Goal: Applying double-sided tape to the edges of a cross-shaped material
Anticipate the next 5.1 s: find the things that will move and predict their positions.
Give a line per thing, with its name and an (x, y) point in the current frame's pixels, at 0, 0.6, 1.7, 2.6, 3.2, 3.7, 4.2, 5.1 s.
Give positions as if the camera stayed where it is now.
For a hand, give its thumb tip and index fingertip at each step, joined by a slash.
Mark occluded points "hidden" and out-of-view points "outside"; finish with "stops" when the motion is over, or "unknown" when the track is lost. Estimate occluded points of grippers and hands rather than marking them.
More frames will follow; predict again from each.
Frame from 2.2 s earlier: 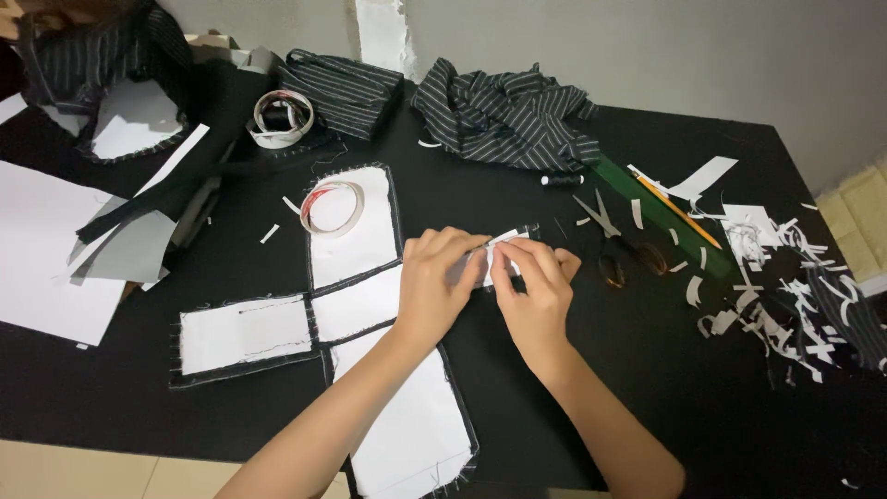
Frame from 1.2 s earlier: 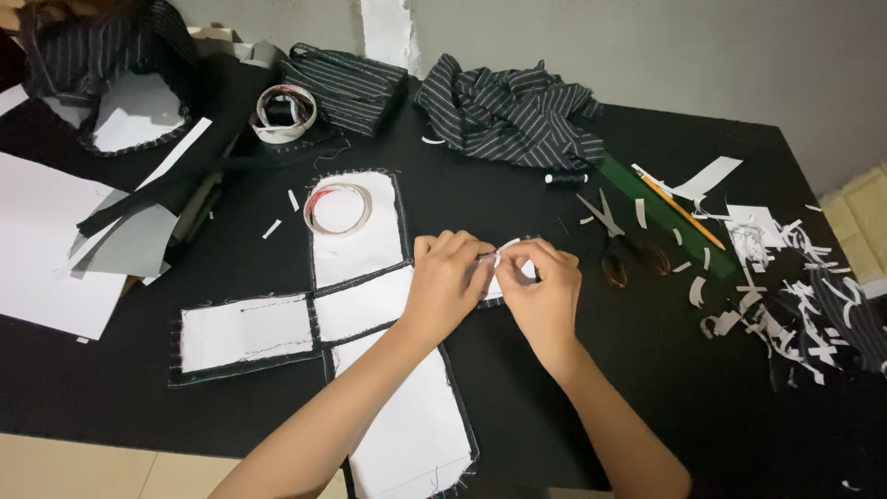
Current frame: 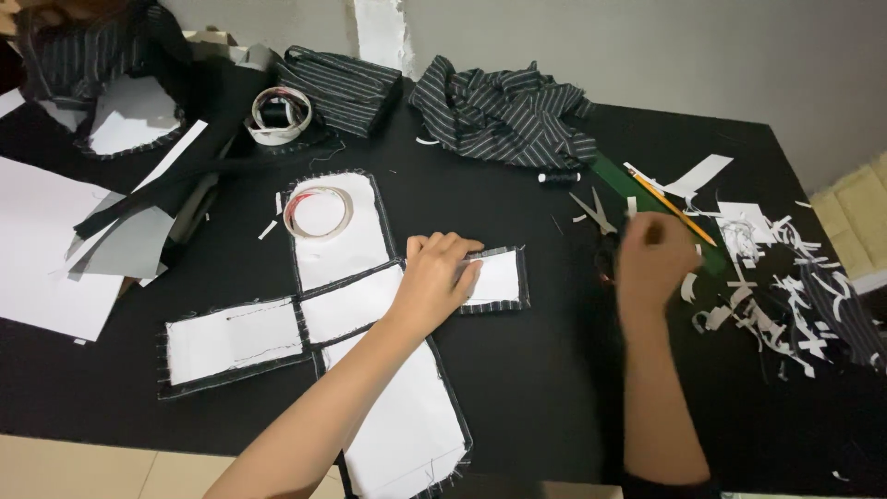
cross-shaped pinstriped fabric piece with white lining: (353, 305) (364, 311) (424, 325) (431, 334) (433, 317) (441, 334) (438, 330) (441, 340)
left hand: (477, 265)/(480, 252) (458, 226)/(462, 222) (412, 332)/(438, 299) (425, 343)/(462, 319) (403, 265)/(395, 296) (433, 227)/(392, 240) (343, 250)/(385, 261) (377, 272)/(412, 265)
right hand: (647, 216)/(640, 225) (510, 282)/(506, 239) (528, 262)/(533, 253) (537, 247)/(542, 244) (547, 265)/(543, 223) (518, 215)/(511, 210) (519, 254)/(527, 277) (473, 262)/(490, 240)

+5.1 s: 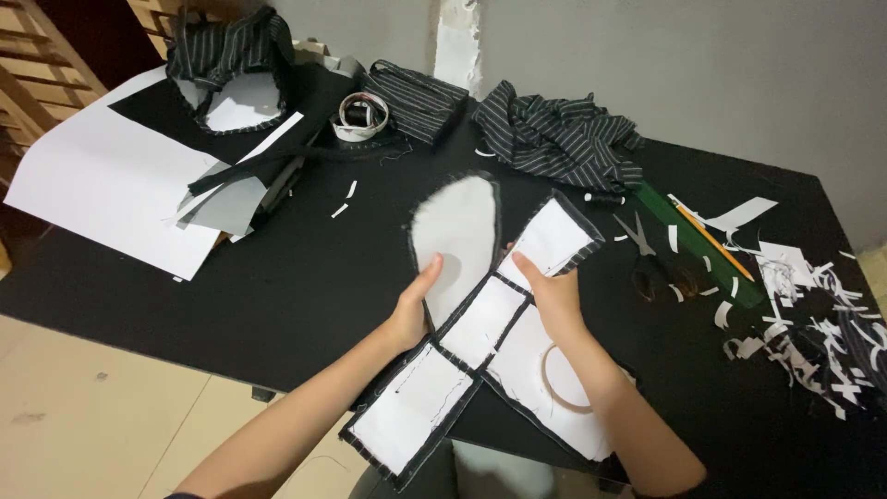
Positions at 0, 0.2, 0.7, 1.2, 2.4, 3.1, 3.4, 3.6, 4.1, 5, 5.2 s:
cross-shaped pinstriped fabric piece with white lining: (482, 322) (489, 328) (526, 342) (527, 343) (497, 321) (499, 328) (497, 327) (496, 323) (493, 329) stops
left hand: (439, 248)/(465, 252) (481, 295)/(496, 293) (563, 394)/(557, 301) (548, 401)/(566, 305) (522, 272)/(521, 250) (516, 278)/(512, 267) (512, 275)/(517, 267) (511, 273)/(514, 268) (507, 274)/(509, 273) (514, 280)/(512, 279) (517, 278)/(514, 275)
right hand: (518, 258)/(535, 243) (528, 269)/(550, 262) (524, 256)/(535, 259) (530, 246)/(527, 242) (556, 287)/(569, 268) (516, 263)/(522, 262) (523, 255)/(526, 256) (518, 260)/(520, 254) (516, 263)/(514, 264) (519, 275)/(521, 272) (520, 270)/(526, 269)

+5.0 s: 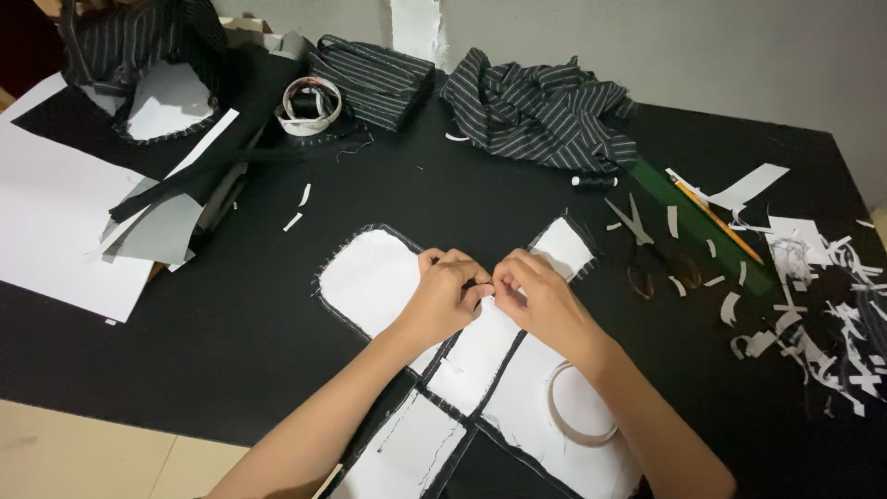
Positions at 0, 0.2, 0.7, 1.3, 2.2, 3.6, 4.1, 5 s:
cross-shaped pinstriped fabric piece with white lining: (474, 355) (477, 353) (477, 354) (478, 355) (463, 360) (462, 368) (454, 373) (453, 378)
left hand: (491, 292)/(489, 290) (494, 289)/(491, 286) (494, 289)/(492, 285) (499, 291)/(498, 288) (504, 283)/(500, 272) stops
right hand: (496, 287)/(497, 284) (497, 280)/(503, 278) (509, 276)/(506, 274) (508, 283)/(509, 281) (512, 270)/(521, 263) (535, 249)/(531, 245) (518, 263)/(531, 251) (559, 240)/(560, 239)

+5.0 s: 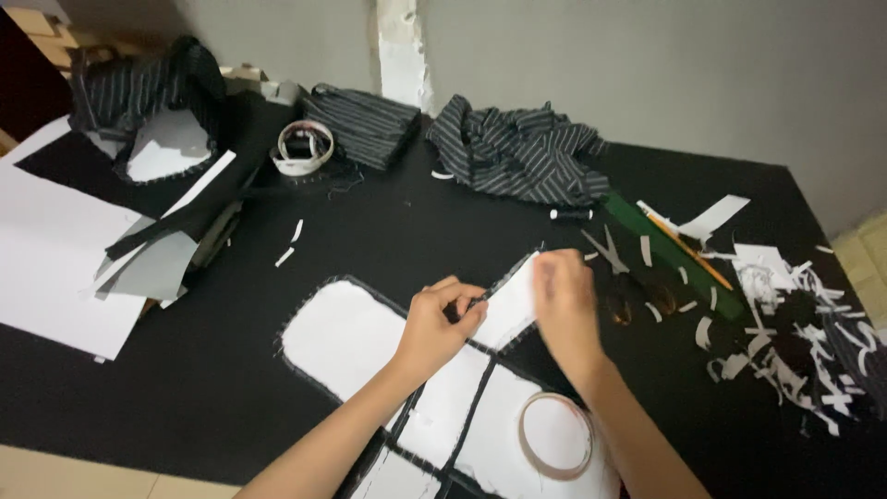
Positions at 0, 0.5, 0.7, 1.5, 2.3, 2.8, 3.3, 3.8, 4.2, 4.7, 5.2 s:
left hand: (483, 308)/(484, 297) (482, 312)/(485, 301) (484, 310)/(485, 300) (476, 302)/(478, 294) (475, 307)/(477, 296) (475, 301)/(475, 298) (472, 301)/(471, 297) (468, 302)/(467, 298) (471, 301)/(469, 296) (469, 301)/(467, 298) (474, 299)/(466, 304)
right hand: (540, 268)/(541, 268) (493, 291)/(493, 297) (517, 280)/(512, 284) (488, 292)/(486, 290) (642, 238)/(641, 235) (597, 252)/(581, 232) (614, 245)/(603, 255) (645, 243)/(631, 251) (660, 245)/(655, 256) (711, 248)/(717, 261) (623, 243)/(649, 213)

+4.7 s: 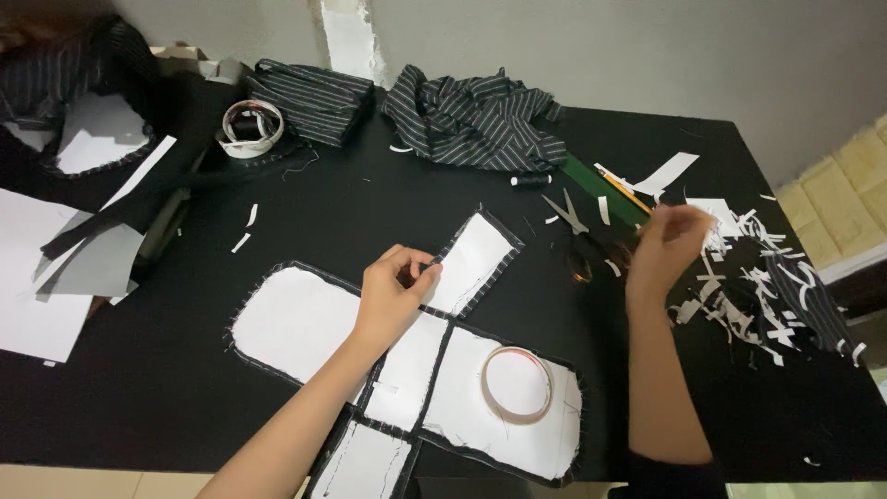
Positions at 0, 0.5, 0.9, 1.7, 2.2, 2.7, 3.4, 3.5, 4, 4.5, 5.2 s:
cross-shaped pinstriped fabric piece with white lining: (406, 370) (406, 373) (410, 375) (413, 390) (415, 389) (412, 388) (413, 387) (413, 384) (418, 366) (419, 369) (423, 362)
left hand: (434, 274)/(432, 271) (438, 271)/(430, 276) (453, 257)/(451, 259) (461, 274)/(467, 259) (463, 277)/(474, 261) (459, 272)/(472, 248) (460, 268)/(472, 242) (456, 263)/(467, 243) (463, 253)/(463, 233) (443, 308)/(423, 283) (453, 281)/(450, 288)
right hand: (662, 203)/(668, 215) (578, 203)/(601, 172) (552, 215)/(546, 247) (474, 258)/(471, 257) (550, 221)/(546, 223) (485, 232)/(489, 227) (646, 197)/(642, 201) (653, 199)/(652, 205) (639, 206)/(639, 201) (691, 213)/(681, 228) (674, 222)/(657, 214)

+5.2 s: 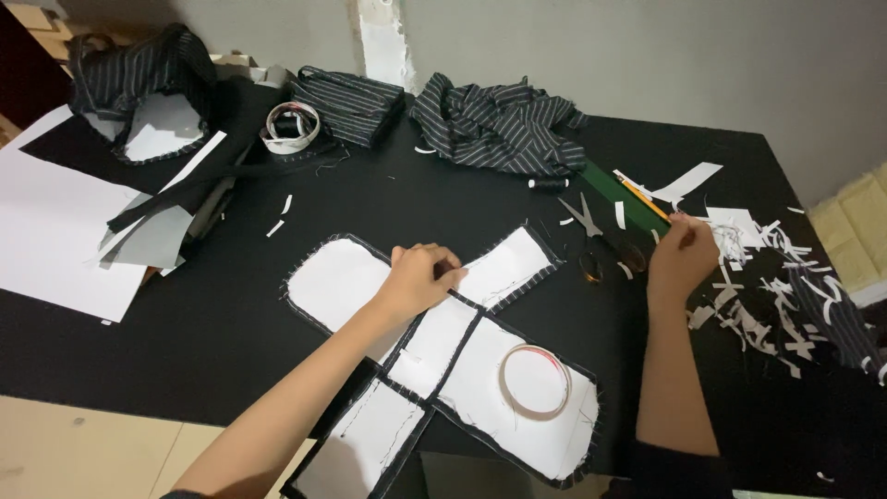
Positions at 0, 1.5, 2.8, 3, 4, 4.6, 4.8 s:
cross-shaped pinstriped fabric piece with white lining: (431, 347) (417, 324) (427, 323) stops
thin roll of double-sided tape: (535, 381) (535, 381) (535, 381) (535, 381) (503, 237) (501, 228) (503, 243)
left hand: (463, 271)/(460, 277) (505, 282)/(518, 269) (312, 248)/(309, 213) (491, 377)/(489, 347) (475, 215)/(469, 198) (516, 269)/(510, 244) (505, 258)/(506, 247)
right hand: (686, 227)/(671, 219) (666, 227)/(666, 237) (680, 220)/(638, 220) (660, 215)/(623, 222) (532, 246)/(531, 210) (506, 259)/(515, 232) (523, 250)/(522, 239)

